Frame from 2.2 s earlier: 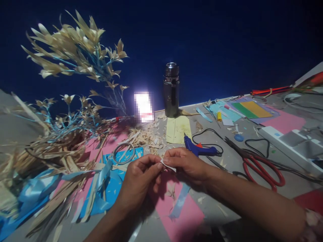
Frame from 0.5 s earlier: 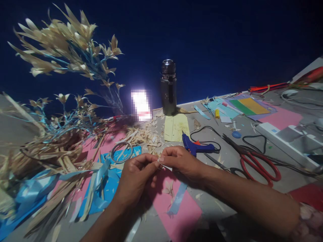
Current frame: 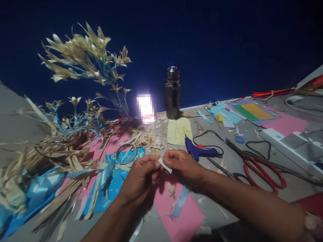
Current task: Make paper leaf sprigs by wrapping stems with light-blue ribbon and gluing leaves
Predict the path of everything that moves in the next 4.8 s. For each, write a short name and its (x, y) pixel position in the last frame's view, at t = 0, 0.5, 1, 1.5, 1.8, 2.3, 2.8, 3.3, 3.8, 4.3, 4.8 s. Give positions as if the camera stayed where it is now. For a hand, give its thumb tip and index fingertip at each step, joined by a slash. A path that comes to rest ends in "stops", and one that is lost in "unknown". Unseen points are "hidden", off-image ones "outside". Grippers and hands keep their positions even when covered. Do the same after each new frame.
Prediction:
small white tape strip: (165, 165) (162, 164) (164, 169) (165, 169) (166, 169) (166, 170) (166, 164) (163, 155) (159, 148) (156, 152) (156, 153)
left hand: (162, 163)/(161, 168) (160, 161)/(157, 166) (161, 169)/(162, 175) (164, 167)/(162, 174) (166, 169)/(164, 176) (165, 169)/(164, 176) (165, 164)/(164, 168) (162, 154)/(161, 157) (159, 145)/(157, 150) (157, 151)/(157, 156) (157, 150)/(157, 158)
right hand: (161, 160)/(166, 168) (166, 160)/(165, 168) (165, 166)/(169, 172) (167, 164)/(166, 170) (169, 166)/(171, 172) (169, 166)/(169, 172) (170, 162)/(169, 170) (168, 153)/(163, 158) (164, 144)/(162, 149) (159, 149)/(162, 157) (159, 150)/(161, 157)

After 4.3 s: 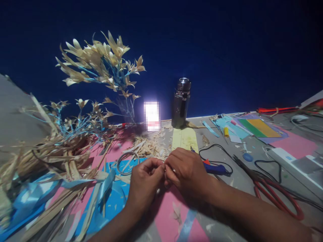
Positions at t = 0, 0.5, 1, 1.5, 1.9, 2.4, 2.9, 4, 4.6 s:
left hand: (166, 166)/(166, 171) (166, 164)/(165, 173) (163, 169)/(162, 175) (166, 168)/(165, 171) (165, 169)/(162, 176) (164, 165)/(162, 172) (169, 168)/(168, 174) (167, 172)/(168, 180) (167, 172)/(168, 178)
right hand: (168, 164)/(171, 173) (168, 164)/(169, 172) (165, 167)/(168, 177) (168, 165)/(168, 173) (167, 167)/(169, 176) (172, 154)/(169, 159) (169, 166)/(171, 171) (170, 169)/(167, 175) (171, 168)/(168, 173)

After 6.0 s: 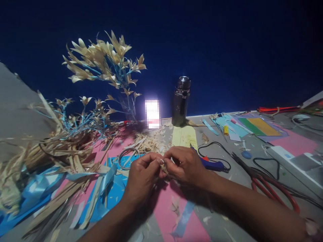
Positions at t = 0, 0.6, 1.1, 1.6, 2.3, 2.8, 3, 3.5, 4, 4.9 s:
small white tape strip: (163, 161) (162, 164) (162, 162) (165, 156) (159, 157) (161, 156) (161, 157) (168, 146) (182, 155) (188, 161)
left hand: (164, 159)/(163, 167) (167, 164)/(163, 169) (164, 164)/(162, 169) (162, 161)/(162, 165) (160, 156)/(155, 160) (161, 159)/(158, 166) (163, 159)/(159, 165) (160, 158)/(153, 164) (147, 166)/(143, 174) (163, 205)/(162, 208)
right hand: (166, 158)/(166, 164) (164, 161)/(165, 168) (166, 161)/(165, 165) (166, 152)/(166, 156) (167, 153)/(164, 155) (168, 143)/(163, 149) (160, 155)/(164, 159) (170, 144)/(169, 148) (185, 149)/(187, 155) (190, 154)/(191, 160)

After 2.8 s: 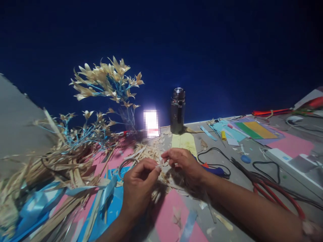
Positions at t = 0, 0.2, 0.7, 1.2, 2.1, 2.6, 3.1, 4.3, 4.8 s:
small white tape strip: (160, 165) (161, 166) (167, 154) (181, 163) (188, 168) (186, 171) (183, 188) (179, 197) hidden
small beige leaf sprig: (177, 218) (177, 218) (177, 218) (177, 218) (177, 218) (176, 218) (172, 211) (178, 206) (170, 195)
left hand: (161, 168)/(158, 175) (162, 167)/(159, 174) (160, 166)/(153, 173) (147, 176)/(143, 184) (164, 216)/(164, 220) (176, 218)/(175, 230) (172, 210)/(168, 211) (180, 203)/(175, 207) (165, 197)/(163, 197)
right hand: (167, 151)/(162, 158) (160, 164)/(164, 168) (168, 152)/(168, 156) (183, 156)/(185, 163) (188, 161)/(190, 167) (187, 164)/(188, 170) (180, 179)/(182, 187) (179, 196)/(181, 201) (177, 191)/(180, 195)

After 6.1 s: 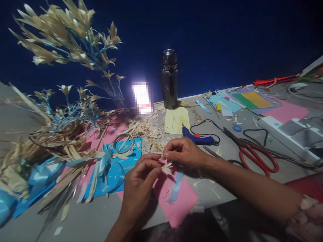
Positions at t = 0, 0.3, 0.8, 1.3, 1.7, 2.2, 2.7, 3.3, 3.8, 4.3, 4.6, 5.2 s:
small beige leaf sprig: (167, 168) (167, 168) (165, 168) (167, 171) (168, 171) (168, 174) (159, 157) (165, 145) stops
left hand: (160, 167)/(160, 171) (161, 166)/(160, 168) (162, 165)/(162, 164) (164, 164)/(163, 168) (166, 164)/(164, 165) (167, 166)/(165, 174) (166, 157)/(158, 154) (161, 144)/(158, 146) (165, 146)/(163, 144) unknown
right hand: (162, 157)/(166, 159) (162, 160)/(167, 162) (161, 163)/(167, 164) (161, 164)/(166, 166) (164, 164)/(168, 166) (168, 165)/(168, 170) (167, 147)/(166, 146) (162, 152)/(162, 146) (162, 147)/(165, 145) (166, 140)/(171, 146) (166, 140)/(171, 144) (166, 152)/(169, 152)

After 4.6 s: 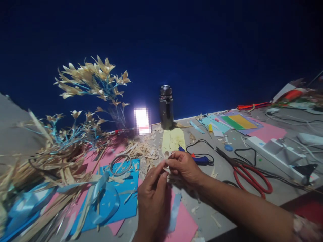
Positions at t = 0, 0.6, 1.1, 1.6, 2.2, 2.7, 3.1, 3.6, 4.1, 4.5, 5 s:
small beige leaf sprig: (166, 165) (164, 164) (161, 167) (164, 174) (165, 180) (168, 186) (171, 187) (169, 182) (168, 189) (171, 196) (162, 182)
left hand: (167, 173)/(165, 164) (162, 173)/(162, 174) (158, 168)/(157, 173) (161, 173)/(162, 184) (165, 174)/(165, 188) (161, 179)/(165, 190) (162, 183)/(162, 200) (162, 182)/(163, 196) (163, 184)/(160, 193) (164, 191)/(165, 202) (160, 185)/(160, 195)
right hand: (164, 161)/(169, 164) (164, 172)/(166, 172) (162, 177)/(160, 172) (163, 170)/(163, 173) (165, 174)/(166, 176) (166, 180)/(166, 181) (171, 179)/(168, 184) (169, 175)/(166, 182) (168, 182)/(166, 188) (170, 187)/(167, 191) (166, 182)/(165, 188)

